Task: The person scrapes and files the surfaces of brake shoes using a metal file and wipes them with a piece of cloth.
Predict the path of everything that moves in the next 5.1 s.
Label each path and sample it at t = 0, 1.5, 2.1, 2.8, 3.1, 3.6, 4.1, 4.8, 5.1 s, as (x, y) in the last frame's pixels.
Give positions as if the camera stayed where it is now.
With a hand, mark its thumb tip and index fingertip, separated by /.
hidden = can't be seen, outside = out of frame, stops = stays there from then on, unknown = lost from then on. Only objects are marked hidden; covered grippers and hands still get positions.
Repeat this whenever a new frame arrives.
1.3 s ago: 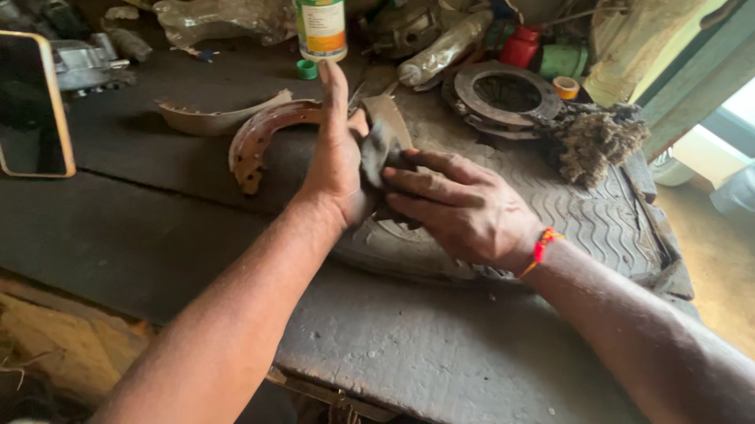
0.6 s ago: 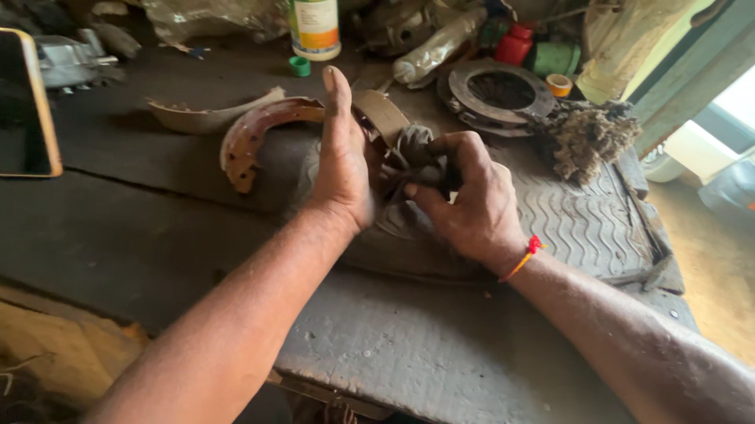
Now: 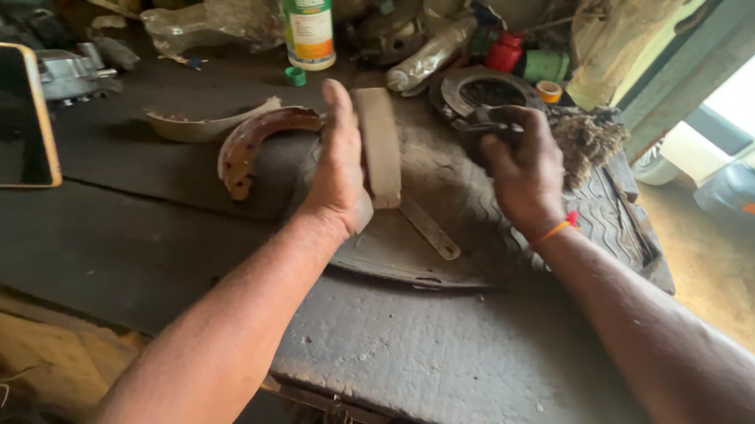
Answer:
curved brake shoe with tan lining: (379, 144) (453, 177) (429, 163) (423, 162) (423, 162) (422, 163) (424, 162) (410, 183) (409, 184)
dark grey cloth rag: (484, 130) (483, 112) (462, 134) (458, 138) (460, 138) (455, 140) (456, 139) (426, 160) (426, 162)
left hand: (322, 88)/(379, 90) (447, 181)/(468, 163) (437, 188)/(434, 151) (434, 185)/(426, 153) (434, 185)/(428, 154) (434, 184)/(426, 155) (434, 185)/(427, 154) (432, 205)/(414, 182) (431, 205)/(412, 183)
right hand: (488, 134)/(499, 109) (501, 123)/(488, 111) (468, 135)/(469, 137) (459, 142)/(465, 141) (459, 141)/(465, 139) (459, 142)/(466, 140) (464, 145)/(472, 146) (425, 174)/(432, 162) (425, 175)/(438, 164)

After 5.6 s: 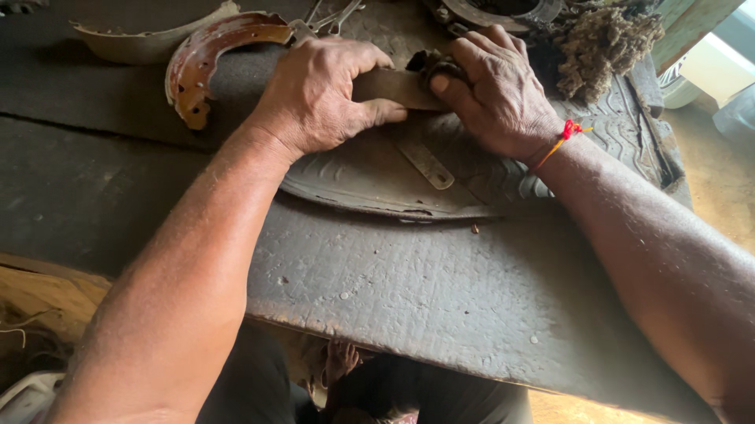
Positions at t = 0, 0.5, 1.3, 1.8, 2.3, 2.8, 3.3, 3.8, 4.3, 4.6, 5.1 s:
curved brake shoe with tan lining: (395, 88) (400, 24) (374, 48) (382, 123) (383, 106) (344, 66) (350, 67) (361, 65) (356, 78) (362, 70) (373, 103)
dark grey cloth rag: (434, 66) (452, 39) (377, 93) (425, 42) (406, 41) (389, 140) (375, 123) (373, 116) (382, 134) (379, 117) (450, 42)
left hand: (406, 115)/(386, 66) (395, 40)/outside (355, 21)/(388, 21) (386, 41)/(399, 57) (376, 27)/(404, 40) outside/(359, 6) (345, 12)/(377, 22) (353, 6)/(382, 27) (357, 11)/(380, 38) (360, 13)/(380, 50) (385, 21)/(407, 41)
right hand: (436, 85)/(454, 70) (435, 43)/(459, 37) (382, 129)/(386, 94) (426, 74)/(437, 17) (417, 101)/(379, 54) (417, 169)/(395, 164) (396, 162)/(349, 143) (418, 147)/(356, 139) (431, 170)/(366, 167) (422, 156)/(358, 144) (462, 67)/(422, 45)

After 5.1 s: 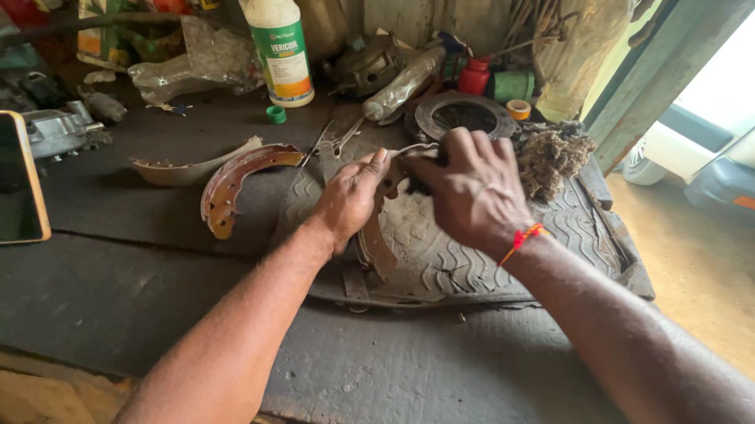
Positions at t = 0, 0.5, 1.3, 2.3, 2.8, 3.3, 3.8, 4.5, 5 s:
curved brake shoe with tan lining: (375, 206) (372, 214) (370, 237) (376, 242) (371, 230) (369, 212) (365, 215) (365, 208) (387, 204)
dark grey cloth rag: (429, 163) (428, 149) (404, 187) (371, 194) (389, 194) (378, 266) (373, 252) (381, 203) (446, 171)
left hand: (380, 151)/(399, 159) (377, 154)/(390, 171) (393, 151)/(406, 162) (358, 131)/(386, 148) (354, 132)/(386, 180) (356, 140)/(384, 170) (366, 162)/(371, 154) (368, 160)/(373, 152) (369, 165)/(380, 150)
right hand: (441, 179)/(409, 165) (454, 177)/(428, 157) (409, 208)/(393, 191) (385, 228)/(368, 206) (415, 200)/(407, 176) (414, 281)/(388, 278) (414, 273)/(388, 267) (401, 255)/(382, 243) (449, 189)/(457, 149)

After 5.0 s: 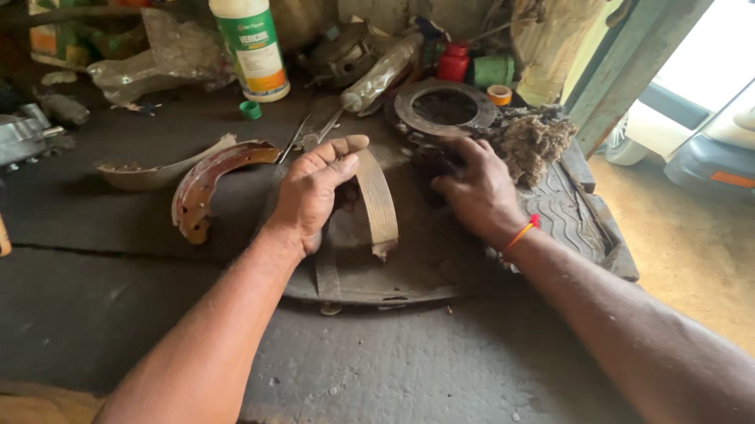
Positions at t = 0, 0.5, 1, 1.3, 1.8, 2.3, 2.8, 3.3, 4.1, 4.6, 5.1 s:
curved brake shoe with tan lining: (376, 198) (371, 181) (382, 181) (375, 174) (305, 137) (323, 169) (362, 196) (373, 206) (374, 205) (382, 201) (409, 208)
flat metal file blade: (326, 247) (326, 247) (326, 247) (326, 247) (326, 247) (383, 266) (527, 194) (489, 194) (483, 192) (515, 193) (536, 176)
left hand: (356, 158)/(367, 143) (348, 155)/(354, 121) (364, 158)/(363, 112) (358, 146)/(345, 104) (266, 106)/(274, 88) (296, 120)/(323, 118) (334, 141)/(365, 154) (352, 151)/(375, 160) (373, 169)/(382, 140) (385, 171)/(397, 141) (397, 185)/(415, 149)
right hand: (439, 181)/(446, 140) (395, 225)/(378, 206) (398, 214)/(382, 198) (395, 211)/(382, 197) (377, 229)/(360, 211) (394, 256)/(370, 242) (425, 174)/(421, 160) (389, 178)/(396, 167) (397, 168)/(401, 157) (411, 183)/(413, 173) (440, 141)/(444, 130)

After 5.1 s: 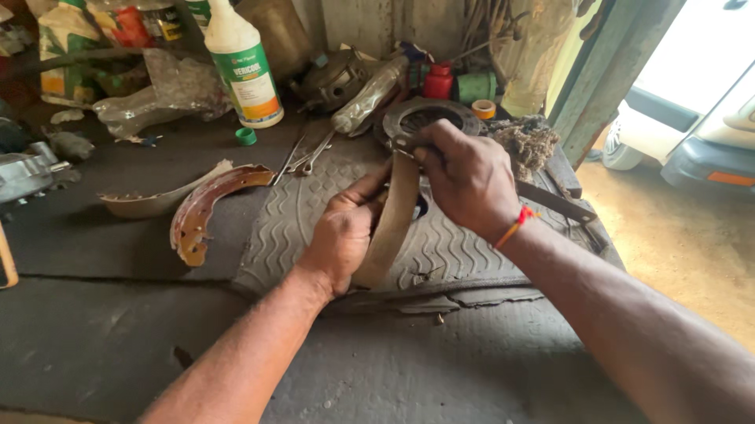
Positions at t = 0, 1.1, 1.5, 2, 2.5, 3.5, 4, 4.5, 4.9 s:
curved brake shoe with tan lining: (394, 221) (364, 211) (364, 212) (362, 210) (367, 212) (400, 233) (404, 239) (403, 220) (396, 203)
flat metal file blade: (501, 183) (429, 226) (424, 229) (437, 209) (454, 196) (471, 185) (469, 177) (501, 170) (506, 163)
left hand: (380, 200)/(395, 164) (348, 187)/(358, 158) (355, 193)/(363, 162) (352, 193)/(356, 158) (361, 191)/(361, 153) (400, 207)/(414, 188) (398, 214)/(416, 190) (386, 211)/(405, 185) (394, 219)/(396, 165)
right hand: (415, 155)/(418, 144) (375, 242)/(371, 234) (384, 230)/(381, 224) (379, 205)/(377, 200) (389, 188)/(391, 181) (416, 179)/(404, 164) (425, 175)/(398, 158) (437, 161)/(419, 145) (450, 155)/(443, 137)

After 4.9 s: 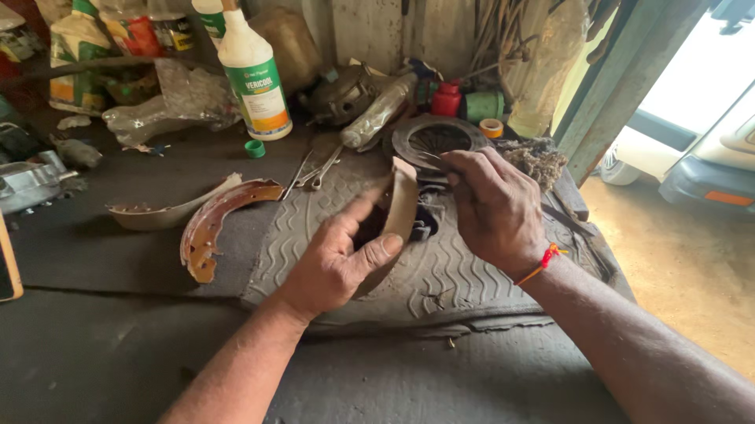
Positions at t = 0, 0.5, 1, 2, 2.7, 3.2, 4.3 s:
curved brake shoe with tan lining: (399, 221) (382, 207) (384, 208) (393, 204) (373, 211) (366, 242) (340, 230)
flat metal file blade: (519, 194) (507, 191) (483, 213) (502, 195) (502, 201) (502, 212) (448, 297)
left hand: (397, 239)/(398, 182) (383, 212)/(394, 177) (378, 203)/(395, 182) (384, 215)/(395, 190) (352, 196)/(366, 181) (351, 192)/(382, 199) (285, 163)/(360, 177)
right hand: (454, 173)/(447, 155) (455, 181)/(437, 157) (415, 205)/(400, 178) (438, 177)/(423, 150) (434, 182)/(421, 156) (428, 185)/(407, 153) (404, 279)/(360, 266)

